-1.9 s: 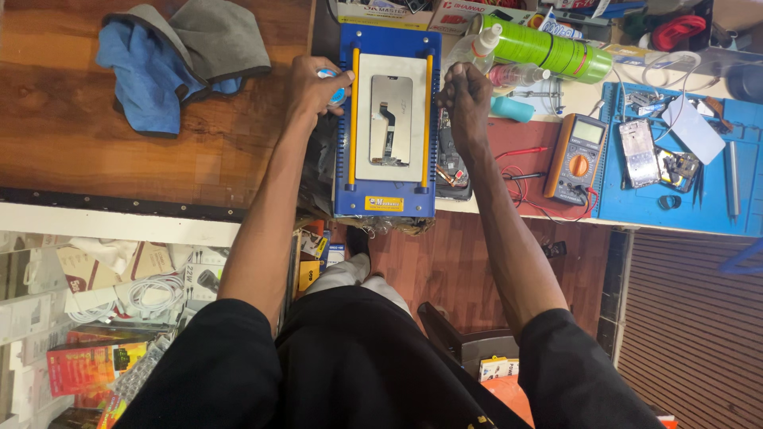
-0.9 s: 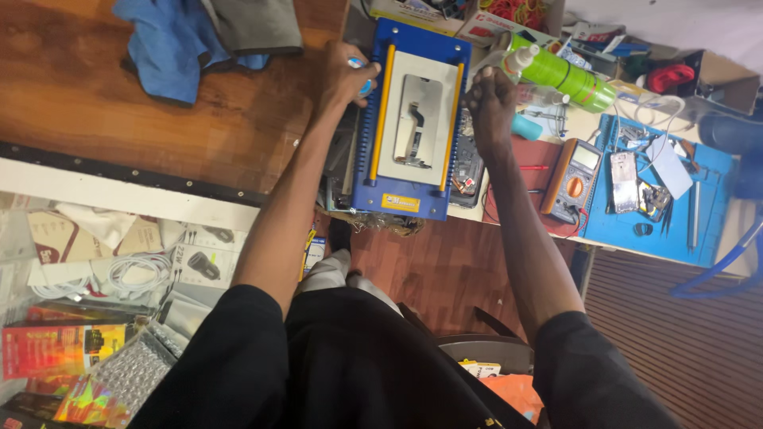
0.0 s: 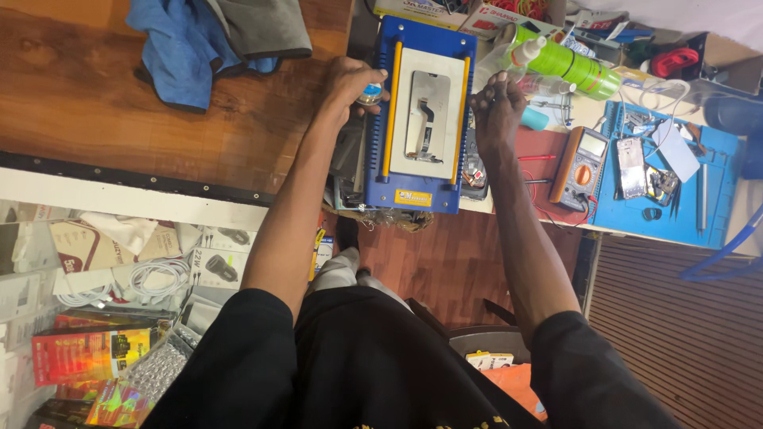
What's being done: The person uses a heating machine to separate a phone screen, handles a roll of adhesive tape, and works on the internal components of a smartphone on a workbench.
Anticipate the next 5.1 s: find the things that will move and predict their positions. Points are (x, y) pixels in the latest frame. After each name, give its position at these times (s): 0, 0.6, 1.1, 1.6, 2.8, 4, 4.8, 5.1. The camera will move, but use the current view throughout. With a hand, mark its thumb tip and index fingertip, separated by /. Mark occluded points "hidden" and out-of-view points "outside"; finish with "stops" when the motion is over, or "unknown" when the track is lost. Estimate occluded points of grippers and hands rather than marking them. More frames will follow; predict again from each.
small blue spool roll: (371, 92) (372, 99) (393, 89) (383, 100) (382, 81) (353, 109) (397, 104) (391, 117)
left hand: (384, 73)/(380, 85) (385, 76)/(383, 89) (401, 66)/(396, 69) (390, 78)/(382, 84) (395, 64)/(390, 62) (356, 91)/(357, 88) (406, 87)/(407, 87) (400, 101)/(402, 95)
right hand: (504, 72)/(493, 85) (502, 75)/(493, 88) (512, 102)/(502, 112) (505, 94)/(496, 106) (518, 113)/(506, 126) (503, 79)/(489, 95) (520, 125)/(505, 135) (518, 100)/(501, 113)

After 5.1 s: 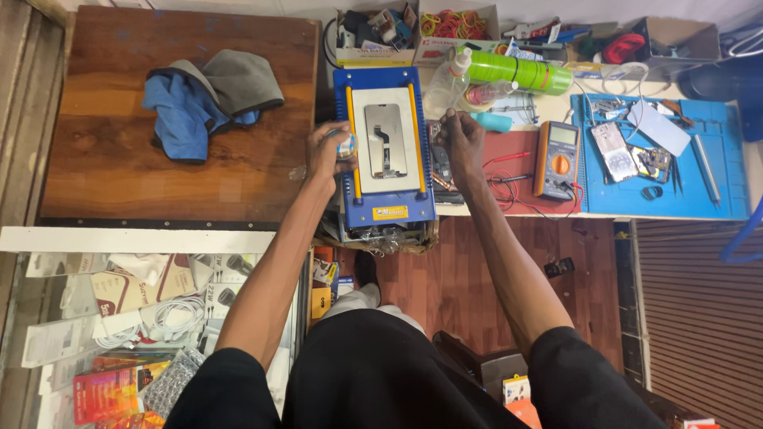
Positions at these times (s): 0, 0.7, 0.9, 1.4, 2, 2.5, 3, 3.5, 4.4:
small blue spool roll: (345, 145) (333, 144) (332, 141) (338, 136) (343, 124) (335, 138) (328, 125) (337, 120) (330, 153)
left hand: (347, 130)/(351, 126) (336, 128)/(339, 128) (334, 124)/(334, 124) (338, 120)/(340, 120) (347, 107)/(348, 109) (332, 124)/(338, 121) (325, 103)/(329, 111) (339, 100)/(342, 107) (334, 133)/(336, 138)
right hand: (451, 110)/(442, 124) (449, 111)/(440, 124) (445, 107)/(435, 120) (434, 110)/(426, 122) (444, 107)/(436, 121) (432, 92)/(425, 106) (434, 105)/(428, 119) (459, 137)/(450, 151) (346, 130)/(334, 117)

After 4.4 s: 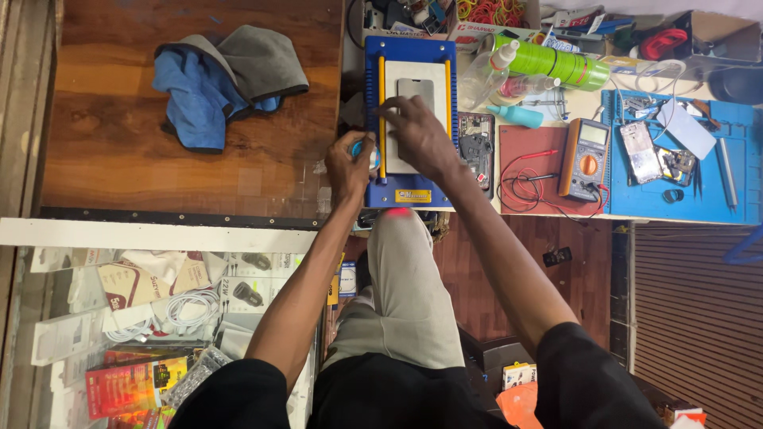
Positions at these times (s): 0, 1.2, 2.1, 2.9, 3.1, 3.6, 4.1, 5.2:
small blue spool roll: (367, 155) (383, 135) (419, 52) (411, 48) (413, 47) (413, 49) (410, 54) (411, 43)
left hand: (374, 134)/(373, 138) (393, 127)/(399, 121) (425, 57)/(432, 39) (429, 66)/(413, 47) (430, 64)/(417, 49) (425, 63)/(418, 51) (422, 64)/(413, 54) (425, 61)/(417, 46)
right hand: (390, 133)/(378, 118) (479, 89)/(472, 89) (473, 103)/(464, 106) (456, 90)/(463, 106) (456, 90)/(461, 105) (456, 89)/(459, 104) (456, 91)/(461, 105) (463, 87)/(466, 107)

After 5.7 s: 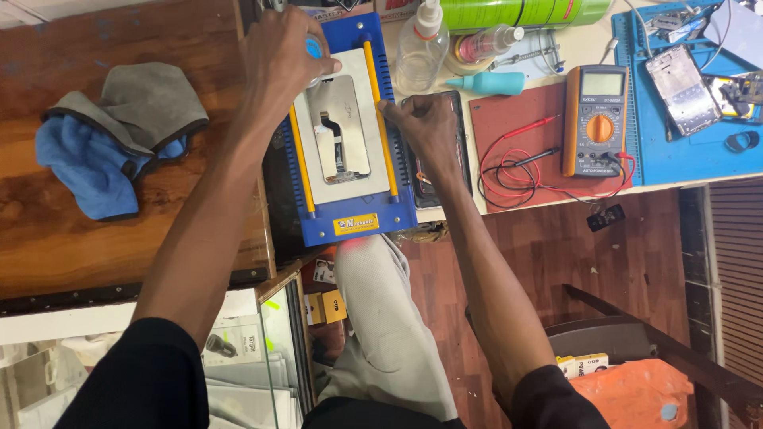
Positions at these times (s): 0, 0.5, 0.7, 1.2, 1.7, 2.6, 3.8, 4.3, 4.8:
small blue spool roll: (312, 50) (312, 55) (310, 56) (281, 101) (281, 123) (287, 137) (303, 142) (289, 137) (292, 113)
left hand: (339, 65)/(321, 52) (340, 66)/(326, 54) (336, 68)/(323, 55) (294, 77)/(282, 76) (292, 101)/(281, 105) (298, 116)/(290, 122) (311, 125)/(305, 130) (299, 119)/(294, 126) (297, 98)/(293, 103)

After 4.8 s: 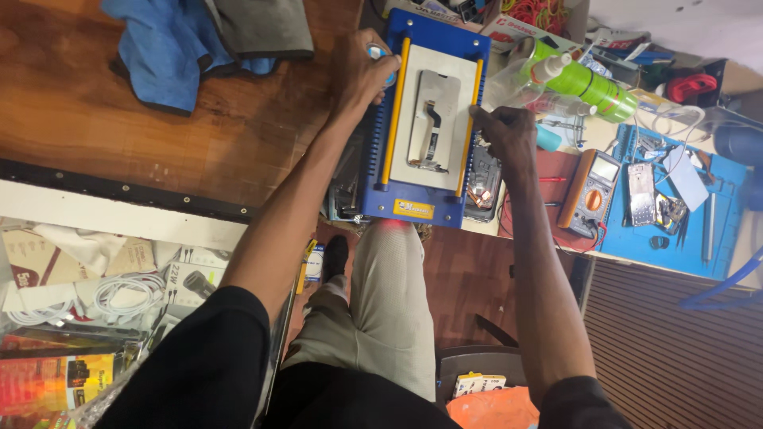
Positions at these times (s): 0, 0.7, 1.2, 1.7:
small blue spool roll: (383, 66) (377, 103) (375, 105) (386, 88)
left hand: (396, 54)/(387, 56) (392, 90)/(384, 95) (388, 82)/(384, 96) (399, 67)/(392, 73)

